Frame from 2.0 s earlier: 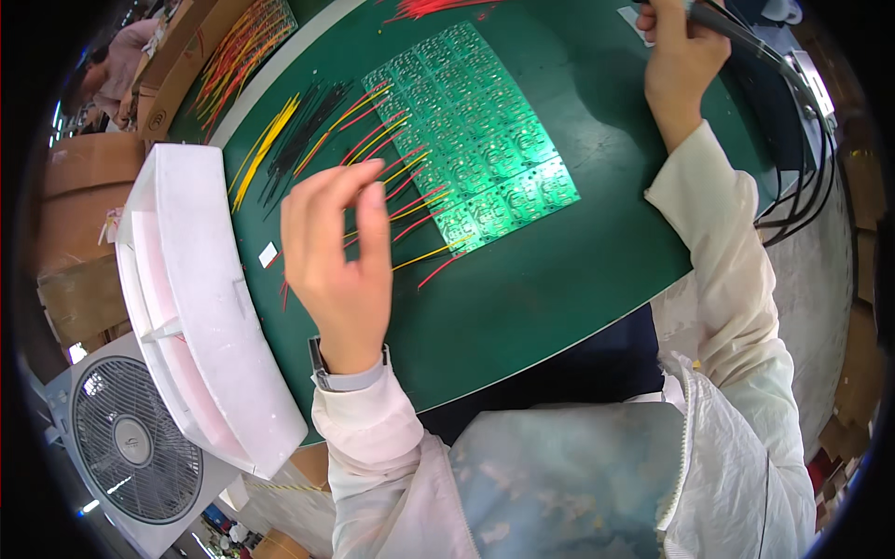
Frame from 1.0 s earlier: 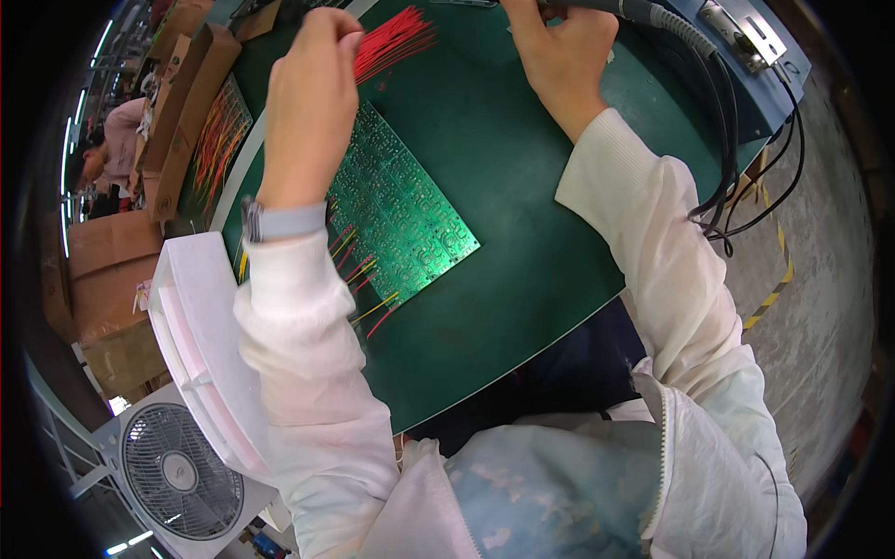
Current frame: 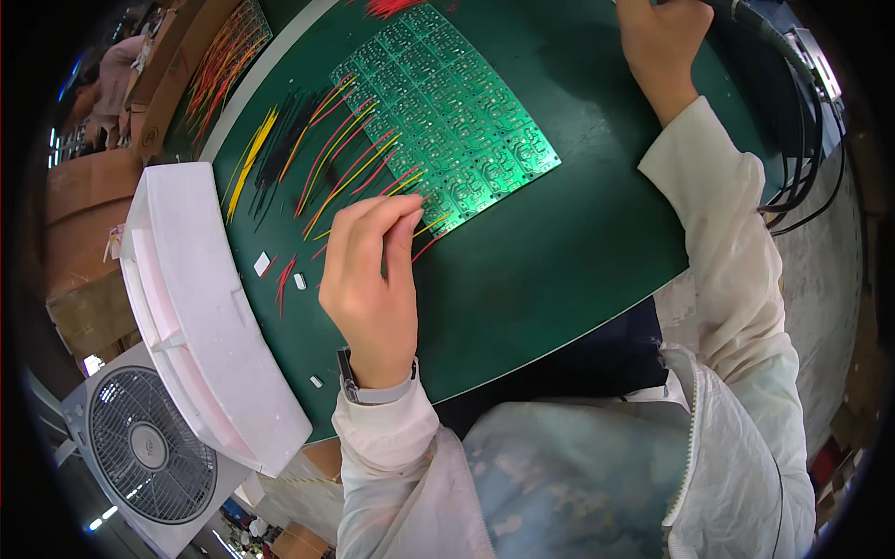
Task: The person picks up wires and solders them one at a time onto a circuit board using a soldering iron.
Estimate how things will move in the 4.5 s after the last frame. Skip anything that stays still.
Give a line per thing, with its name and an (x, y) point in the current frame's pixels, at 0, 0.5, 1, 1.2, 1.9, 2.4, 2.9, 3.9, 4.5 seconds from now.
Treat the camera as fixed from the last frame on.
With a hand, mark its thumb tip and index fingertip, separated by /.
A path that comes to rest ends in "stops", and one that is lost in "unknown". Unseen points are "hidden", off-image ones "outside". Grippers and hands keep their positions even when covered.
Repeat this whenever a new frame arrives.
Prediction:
soldering iron with solder feed tube: (727, 7) (717, 7) (705, 8) (700, 8) (596, 214) (584, 217) (579, 219) (590, 220) (620, 170)
long red wire: (408, 256) (404, 239) (410, 235) (412, 233) (414, 236) (412, 237) (414, 237) (417, 236) (411, 246)
left hand: (408, 210)/(406, 203) (423, 215)/(419, 208) (430, 217)/(424, 213) (438, 220)/(432, 215) stops
right hand: outside outside outside outside (622, 266)/(635, 185) (604, 267)/(624, 188) (604, 268)/(617, 187) (597, 280)/(624, 188) (650, 190)/(654, 144)

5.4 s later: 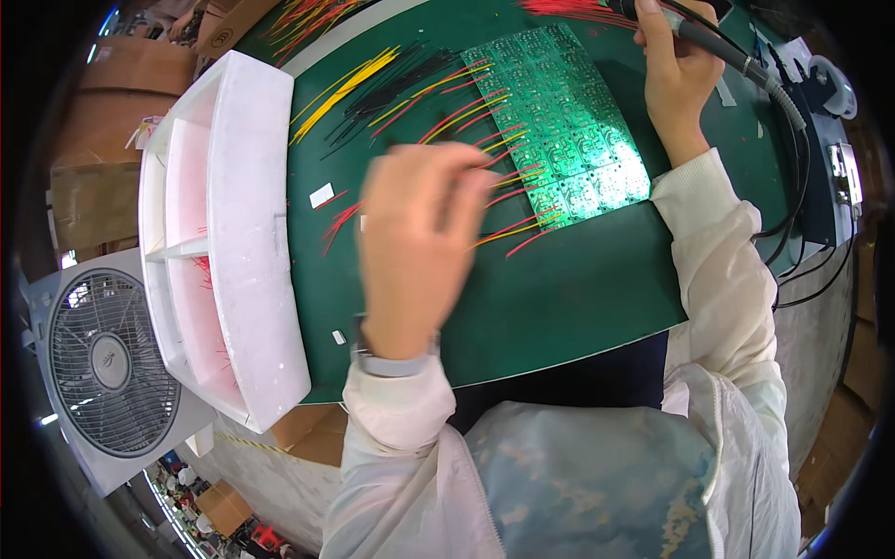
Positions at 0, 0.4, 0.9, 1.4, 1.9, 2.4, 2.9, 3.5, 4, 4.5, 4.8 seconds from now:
soldering iron with solder feed tube: (688, 28) (651, 17) (626, 27) (639, 13) (634, 15) (622, 39) (636, 71) (633, 74) stops
short red wire: hidden (348, 214) (322, 174) (418, 65) (474, 68) (485, 92) stops
left hand: (475, 174)/(469, 164) (343, 212)/(336, 207) (318, 181)/(317, 182) (427, 66)/(424, 59) (493, 63)/(488, 57) (504, 90)/(500, 83) (499, 84)/(492, 79) unknown
right hand: (646, 1)/(658, 17) (647, 6)/(654, 15) (620, 21)/(633, 24) (624, 1)/(638, 11) (623, 4)/(637, 13) (628, 37)/(644, 34) (654, 64)/(665, 62) (657, 72)/(665, 59) (651, 72)/(662, 59) stops

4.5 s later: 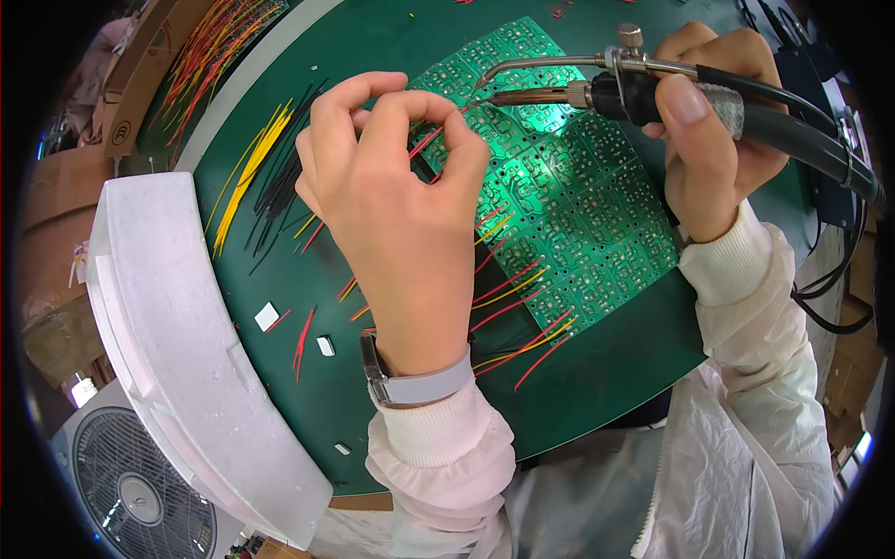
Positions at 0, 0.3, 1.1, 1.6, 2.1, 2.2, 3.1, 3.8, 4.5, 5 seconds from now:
soldering iron with solder feed tube: (639, 96) (641, 98) (673, 31) (641, 17) (629, 29) (633, 39) (703, 124) (682, 139) (675, 142) (675, 140)
short red wire: hidden hidden (293, 359) (306, 316) (334, 289) (343, 280) (447, 191) stops
left hand: (449, 125)/(433, 119) (450, 126)/(437, 117) (419, 104)/(388, 90) (304, 333)/(295, 335) (253, 287)/(255, 284) (407, 175)/(400, 177) (471, 161)/(460, 127) (473, 159)/(463, 118) (477, 160)/(462, 119) (472, 161)/(468, 115)
right hand: (675, 99)/(683, 67) (676, 100)/(683, 68) (690, 16)/(684, 21) outside/(653, 8) (644, 8)/(659, 25) (649, 24)/(666, 43) (750, 117)/(746, 104) (716, 160)/(729, 125) (701, 153)/(723, 126) (704, 158)/(719, 130)

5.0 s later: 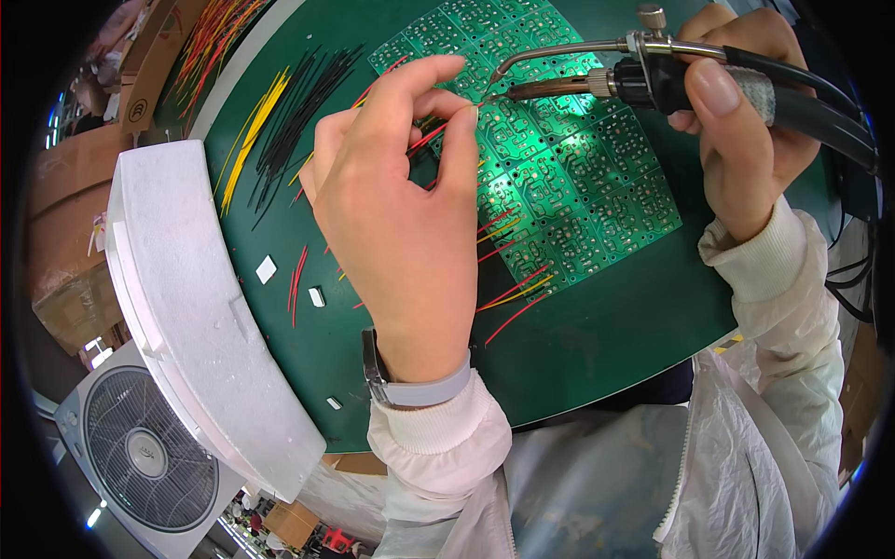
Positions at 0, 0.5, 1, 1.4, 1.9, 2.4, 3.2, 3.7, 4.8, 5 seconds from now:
soldering iron with solder feed tube: (663, 82) (663, 83) (655, 87) (660, 89) (658, 87) (673, 83) outside outside (732, 139) (730, 139)
short red wire: (427, 137) (432, 135) (434, 134) (439, 132) (443, 130) (446, 128) (441, 115) stops
short red wire: hidden hidden hidden hidden hidden (296, 283) (296, 283) (301, 268) (476, 168) (472, 179)
left hand: (456, 114)/(448, 68) (455, 116)/(452, 70) (455, 117)/(457, 72) (457, 115)/(462, 66) (455, 114)/(460, 68) (457, 115)/(462, 66) (284, 280)/(279, 274) (293, 271)/(290, 274) (480, 165)/(475, 156) (476, 158)/(473, 152)
right hand: (692, 97)/(718, 77) (692, 101)/(721, 80) (674, 84)/(717, 74) (681, 117)/(720, 88) (681, 89)/(725, 77) (694, 86)/(723, 73) outside outside (776, 149)/(760, 104) (778, 149)/(757, 104)

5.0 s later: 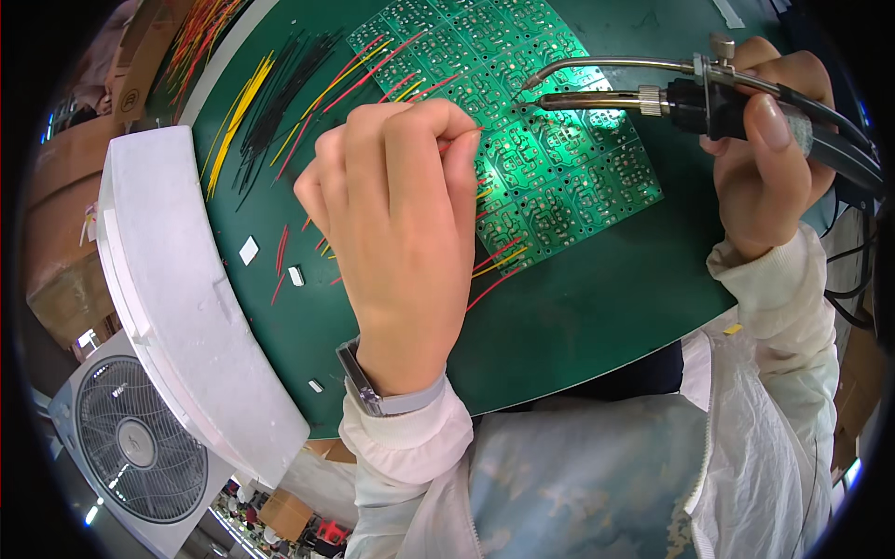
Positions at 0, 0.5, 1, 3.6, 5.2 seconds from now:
soldering iron with solder feed tube: (713, 109) (694, 115) (685, 117) (690, 115) (694, 116)
right hand: (764, 117)/(742, 76) (751, 130)/(726, 70) (740, 132)/(718, 66) (746, 127)/(721, 72) (754, 145)/(720, 78)

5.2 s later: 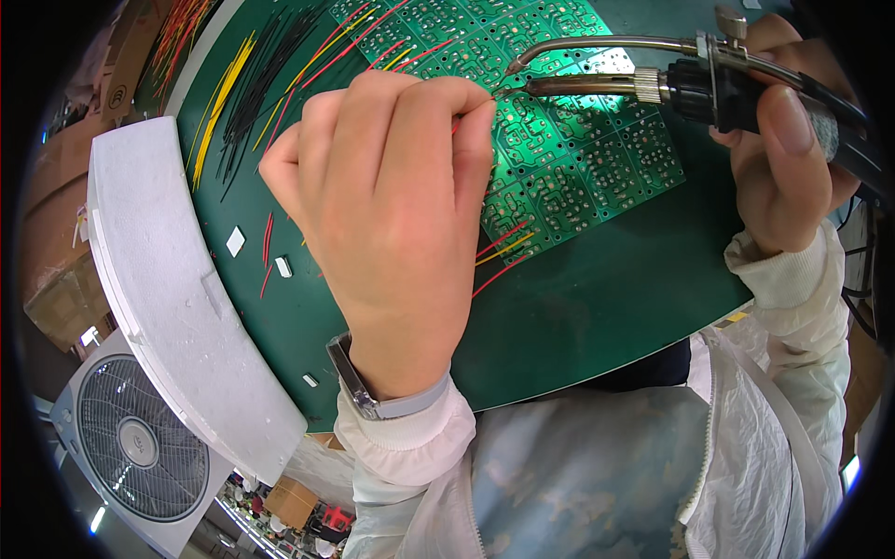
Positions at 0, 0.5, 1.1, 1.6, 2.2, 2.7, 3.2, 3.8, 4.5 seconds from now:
soldering iron with solder feed tube: (717, 95) (721, 94) (721, 98) (745, 83) (738, 58) (749, 113) (766, 186) (748, 186) (741, 187)
short red wire: (264, 281) (264, 281) (264, 281) (264, 281) (266, 275) (367, 237) (500, 194) stops
left hand: (471, 105)/(466, 101) (472, 105)/(466, 97) (470, 105)/(465, 100) (469, 103)/(473, 96) (257, 277)/(250, 271) (353, 250)/(338, 239) (498, 172)/(500, 157) (482, 180)/(489, 157) (485, 178)/(495, 160)
right hand: (781, 131)/(746, 58) (779, 121)/(754, 61) (780, 120)/(757, 61) (766, 102)/(791, 71) (796, 76)/(766, 31) (807, 131)/(780, 79) (822, 222)/(798, 155) (803, 226)/(773, 167) (792, 219)/(764, 162)

